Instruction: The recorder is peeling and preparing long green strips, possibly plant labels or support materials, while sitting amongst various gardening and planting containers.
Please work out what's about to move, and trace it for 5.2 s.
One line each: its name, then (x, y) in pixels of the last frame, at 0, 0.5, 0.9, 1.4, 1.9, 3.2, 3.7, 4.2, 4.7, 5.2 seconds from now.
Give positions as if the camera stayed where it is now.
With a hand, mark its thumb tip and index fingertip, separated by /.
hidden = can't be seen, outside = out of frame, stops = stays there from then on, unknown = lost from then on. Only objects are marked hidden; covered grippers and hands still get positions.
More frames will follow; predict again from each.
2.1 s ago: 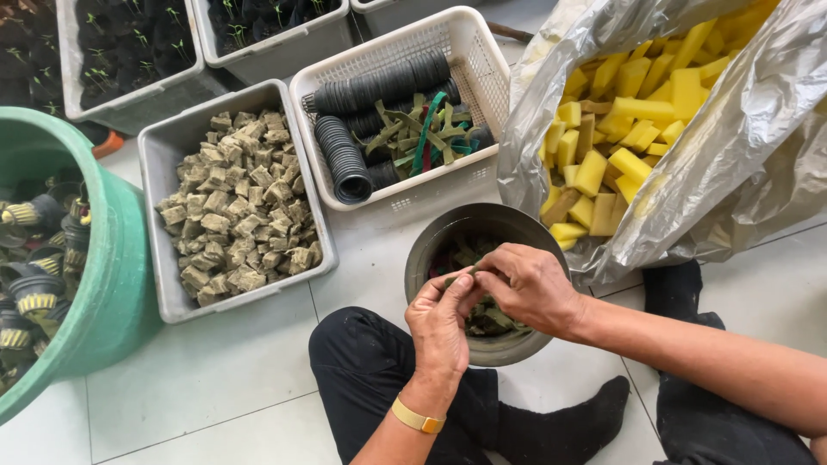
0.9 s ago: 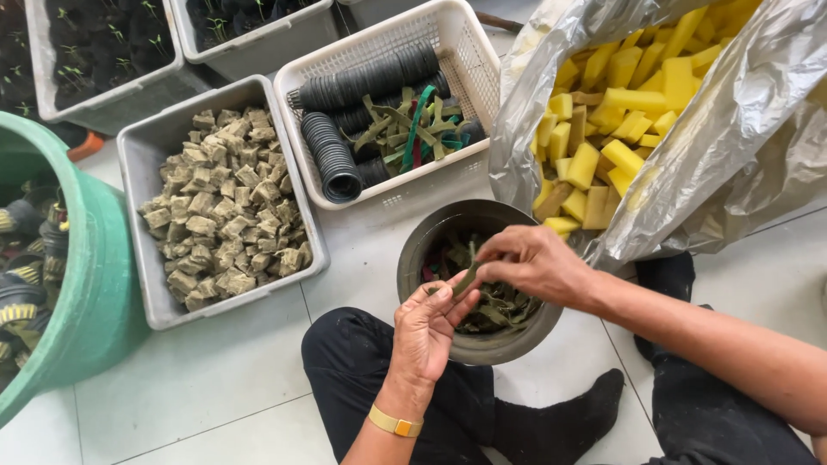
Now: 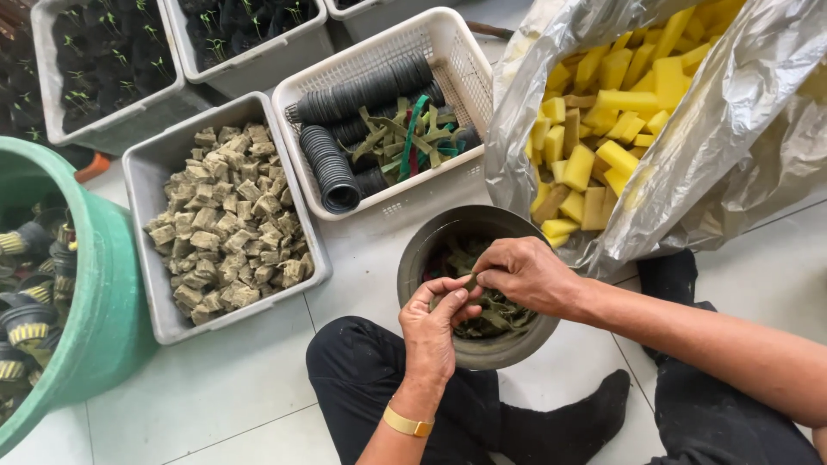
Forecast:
olive green fabric strip: (470, 283) (477, 277) (458, 272) (469, 275) (464, 283) (464, 288) (471, 286) (482, 290) (479, 303) (482, 286)
left hand: (459, 288)/(458, 283) (454, 292)/(456, 282) (436, 289)/(445, 281) (446, 299)/(448, 280) (458, 296)/(451, 262) (455, 296)/(451, 269) (458, 302)/(456, 272) (469, 309)/(465, 280) (470, 314)/(467, 281) (454, 308)/(461, 306)
right hand: (485, 274)/(482, 269) (490, 278)/(479, 260) (505, 250)/(513, 257) (497, 254)/(487, 250) (478, 286)/(470, 274) (481, 290)/(479, 279) (486, 285)/(491, 279) (502, 269)/(509, 267) (497, 293)/(486, 283) (523, 261)/(519, 260)

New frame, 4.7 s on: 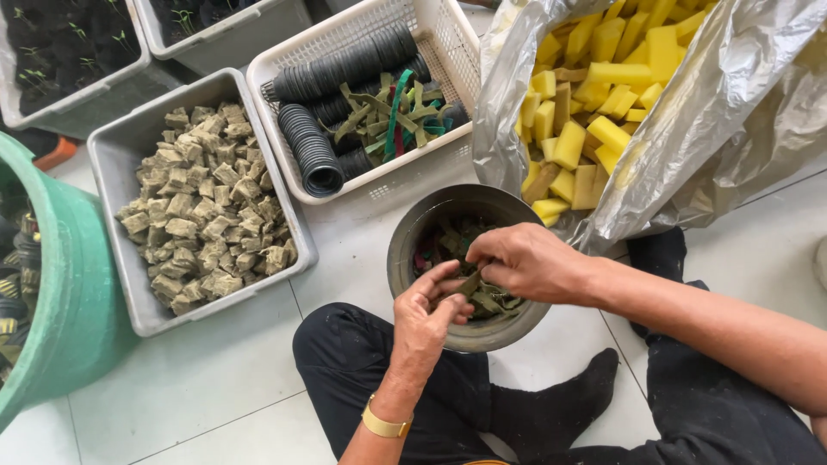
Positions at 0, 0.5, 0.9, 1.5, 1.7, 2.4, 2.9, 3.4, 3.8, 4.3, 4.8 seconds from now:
olive green fabric strip: (468, 283) (467, 266) (469, 254) (479, 270) (480, 277) (464, 266) (499, 238) (443, 228) (457, 245) (497, 243) (488, 269)
left hand: (458, 295)/(455, 261) (442, 289)/(449, 287) (452, 279)/(460, 271) (463, 289)/(470, 280) (478, 288)/(478, 277) (439, 267)/(454, 269) (492, 301)/(502, 310) (435, 249)/(452, 241) (451, 265)/(463, 260) (490, 287)/(498, 275) (482, 272)/(488, 262)
right hand: (486, 272)/(474, 262) (512, 239)/(508, 238) (488, 267)/(472, 233) (488, 259)/(473, 246) (487, 261)/(480, 260) (496, 234)/(490, 236) (512, 229)/(501, 222) (478, 280)/(472, 267) (481, 256)/(474, 249) (503, 224)/(502, 224) (498, 240)/(496, 238)

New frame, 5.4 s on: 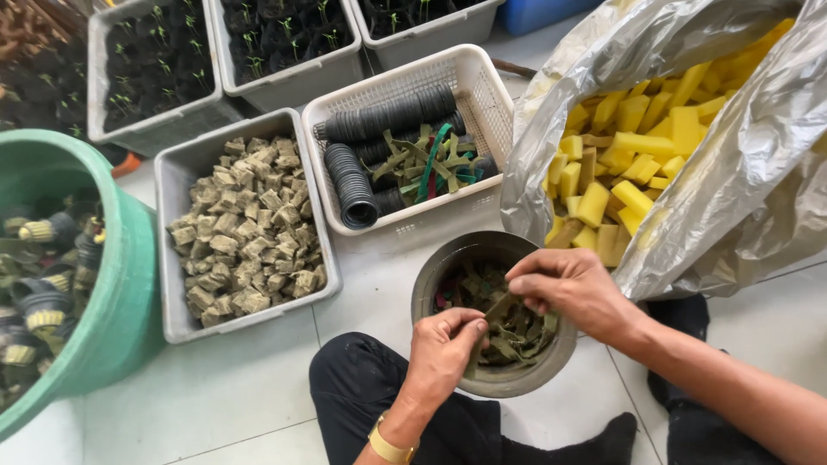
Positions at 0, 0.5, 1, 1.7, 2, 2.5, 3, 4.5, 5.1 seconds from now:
olive green fabric strip: (492, 316) hidden hidden (450, 173) stops
olive green fabric strip: hidden hidden hidden (511, 292) (508, 313) (508, 286) hidden hidden (483, 330)
left hand: (481, 323)/(485, 318) (439, 173)/(424, 152) (541, 315)/(559, 299) (496, 281)/(497, 282) (492, 291)/(496, 289) (500, 301)/(499, 298) (557, 405)/(547, 383) (526, 362)/(524, 357) (536, 368)/(546, 355)
right hand: (517, 287)/(508, 286) (552, 260)/(542, 264) (564, 252)/(555, 254) (536, 283)/(529, 278) (514, 291)/(514, 278) (523, 273)/(517, 300) (501, 329)/(495, 357) (502, 348)/(504, 337) (505, 351)/(505, 340)

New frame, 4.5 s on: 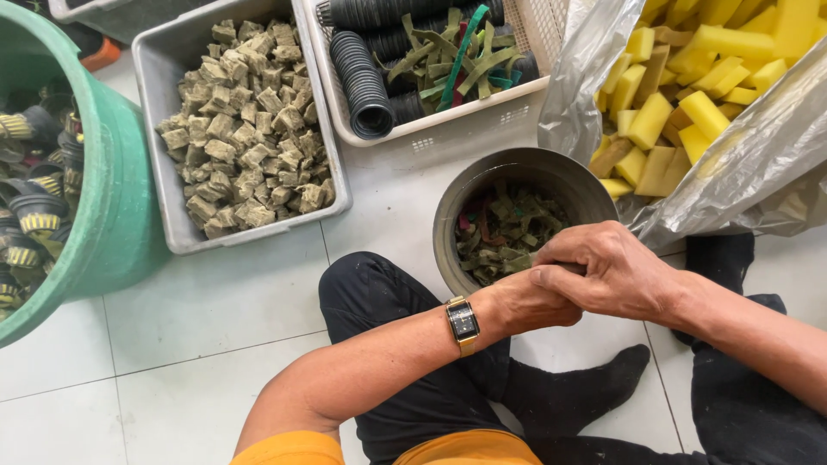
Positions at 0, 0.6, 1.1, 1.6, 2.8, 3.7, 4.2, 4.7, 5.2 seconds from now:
olive green fabric strip: hidden (516, 255) (514, 256) (517, 257) (487, 242) stops
left hand: (558, 289)/(556, 284) (568, 295)/(580, 283) (567, 294)/(587, 282) (569, 297)/(591, 287) (531, 259)/(543, 248) (528, 255)/(537, 244) (527, 247)/(537, 243) (534, 251)/(548, 243) (536, 260)/(554, 251)
right hand: (540, 278)/(543, 266) (546, 284)/(548, 271) (540, 283)/(544, 273) (541, 284)/(545, 272) (530, 308)/(456, 312) (529, 310)/(462, 308) (530, 304)/(458, 302) stops

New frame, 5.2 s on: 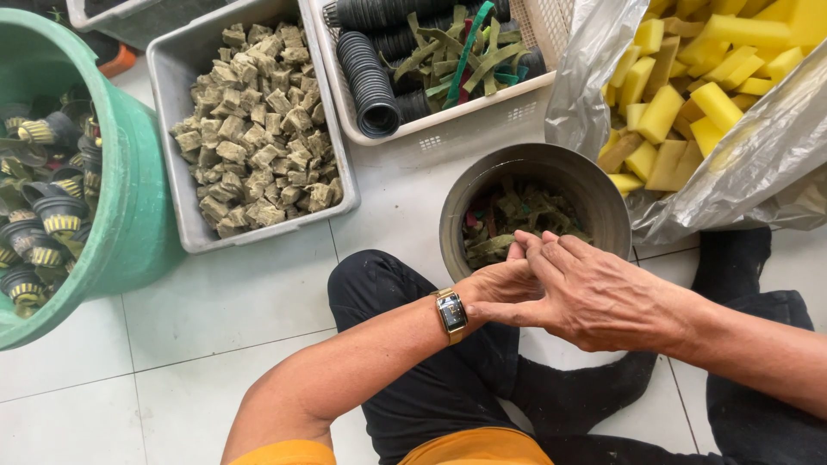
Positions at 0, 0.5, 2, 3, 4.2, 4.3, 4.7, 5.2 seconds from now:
olive green fabric strip: (498, 242) (500, 244) (503, 248) (509, 248) stops
left hand: (544, 257)/(564, 248) (545, 253)/(566, 249) (556, 260)/(580, 256) (516, 278)/(539, 273) (570, 269)/(594, 261) (567, 270)/(591, 261) (509, 302)/(531, 293) (507, 351)/(528, 339)

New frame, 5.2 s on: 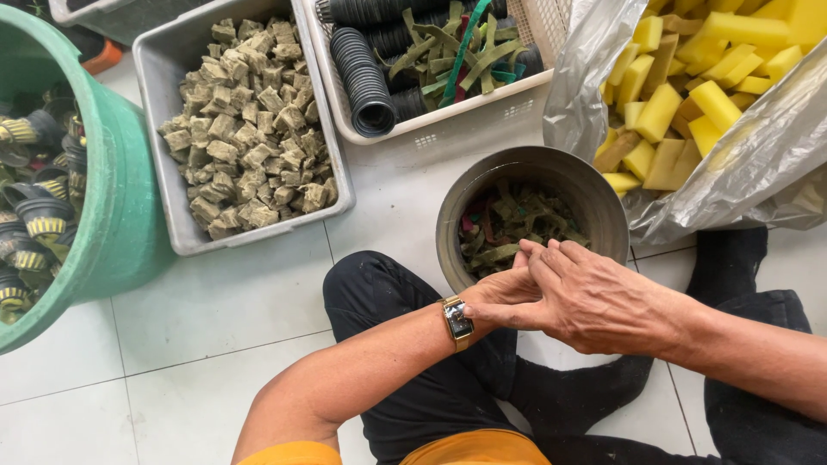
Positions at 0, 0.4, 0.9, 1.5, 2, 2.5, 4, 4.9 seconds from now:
left hand: (497, 351)/(517, 339) (539, 292)/(559, 279) (566, 268)/(582, 254) (571, 269)/(572, 266) (576, 266)/(576, 254) (564, 264)/(578, 250) stops

